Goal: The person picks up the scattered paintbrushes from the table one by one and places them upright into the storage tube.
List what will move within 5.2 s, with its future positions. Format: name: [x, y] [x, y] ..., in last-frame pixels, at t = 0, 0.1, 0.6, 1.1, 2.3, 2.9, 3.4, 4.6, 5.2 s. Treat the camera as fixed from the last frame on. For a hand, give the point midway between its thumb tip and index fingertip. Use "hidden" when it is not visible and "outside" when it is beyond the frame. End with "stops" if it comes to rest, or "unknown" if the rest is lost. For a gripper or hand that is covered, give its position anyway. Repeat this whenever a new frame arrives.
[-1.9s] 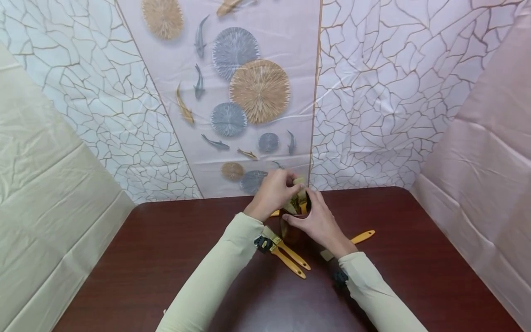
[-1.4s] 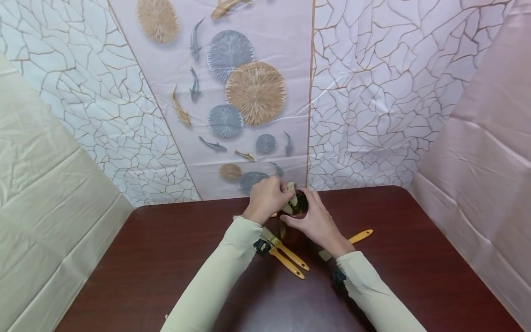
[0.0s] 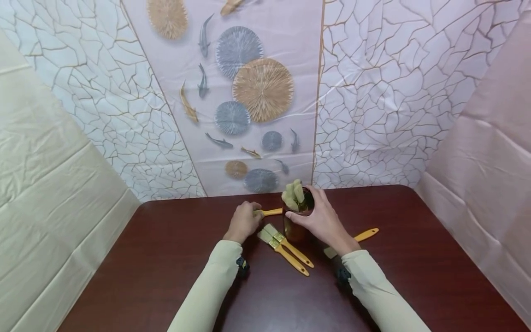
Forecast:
wide yellow-handled paintbrush: [264, 213] [264, 213] [245, 216] [229, 231] [230, 239] [232, 239] [237, 237] [265, 170] [300, 185]
left hand: [268, 210] [269, 212] [245, 215] [234, 227] [233, 234] [240, 236] [245, 229] [272, 162] [305, 171]

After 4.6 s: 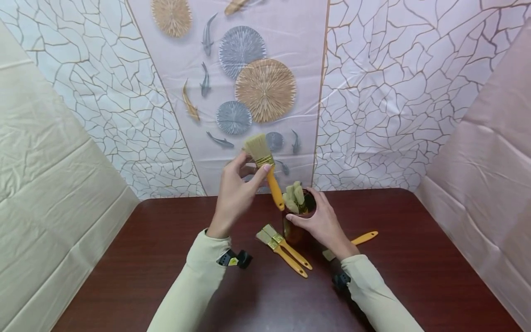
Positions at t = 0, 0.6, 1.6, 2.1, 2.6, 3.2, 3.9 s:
wide yellow-handled paintbrush: [268, 171] [303, 186] [301, 202] [287, 201] stops
left hand: [273, 163] [307, 172] [307, 199] [276, 188] [298, 200] stops
right hand: [301, 200] [302, 200] [302, 200] [302, 198] [305, 188] [327, 200] [358, 243]

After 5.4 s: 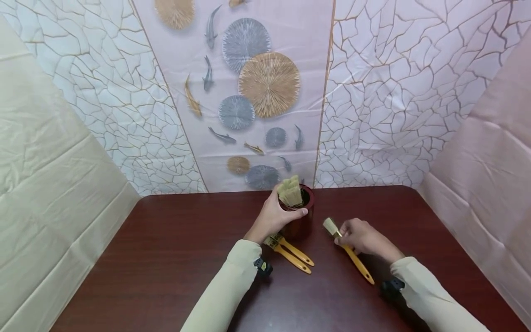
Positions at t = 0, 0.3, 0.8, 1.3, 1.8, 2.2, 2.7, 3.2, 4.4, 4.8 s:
yellow-handled paintbrush: [346, 247] [345, 218] [324, 165] [308, 185] [307, 187] [300, 182] stops
yellow-handled paintbrush: [290, 246] [290, 246] [290, 246] [290, 246] [290, 246] [290, 246] [292, 246] [305, 251] [322, 241] [326, 189]
right hand: [343, 240] [342, 205] [330, 153] [312, 171] [309, 179] [318, 200] [297, 243] [315, 255] [317, 230] [328, 177]

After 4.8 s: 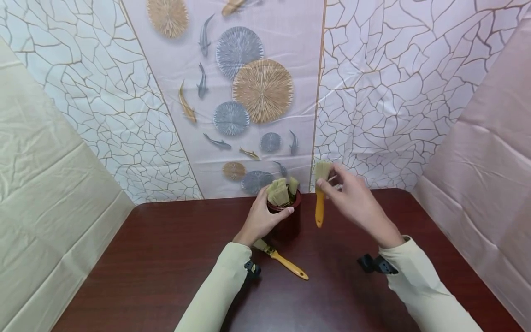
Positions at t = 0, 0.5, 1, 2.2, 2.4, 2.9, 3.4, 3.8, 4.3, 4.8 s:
yellow-handled paintbrush: [320, 193] [299, 175] [293, 187] [287, 192] stops
yellow-handled paintbrush: [281, 259] [281, 259] [281, 259] [281, 259] [281, 259] [281, 259] [281, 258] [300, 266] [309, 267] [308, 267]
right hand: [323, 181] [304, 165] [295, 178] [295, 195] [294, 197] [303, 220] [296, 266] [321, 276] [312, 260] [302, 262]

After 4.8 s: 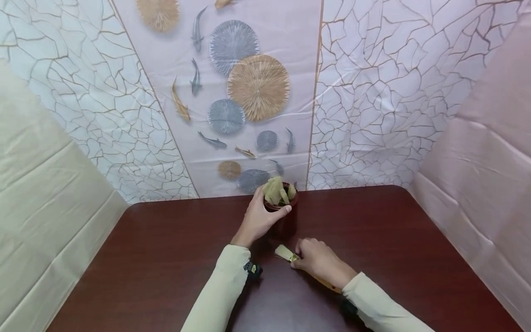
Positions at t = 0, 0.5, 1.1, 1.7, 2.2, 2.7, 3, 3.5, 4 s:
yellow-handled paintbrush: [306, 267] [306, 265] [318, 190] [291, 159] [287, 181] [285, 179] stops
right hand: [300, 262] [301, 254] [319, 176] [297, 145] [289, 173] [287, 175] [286, 179] stops

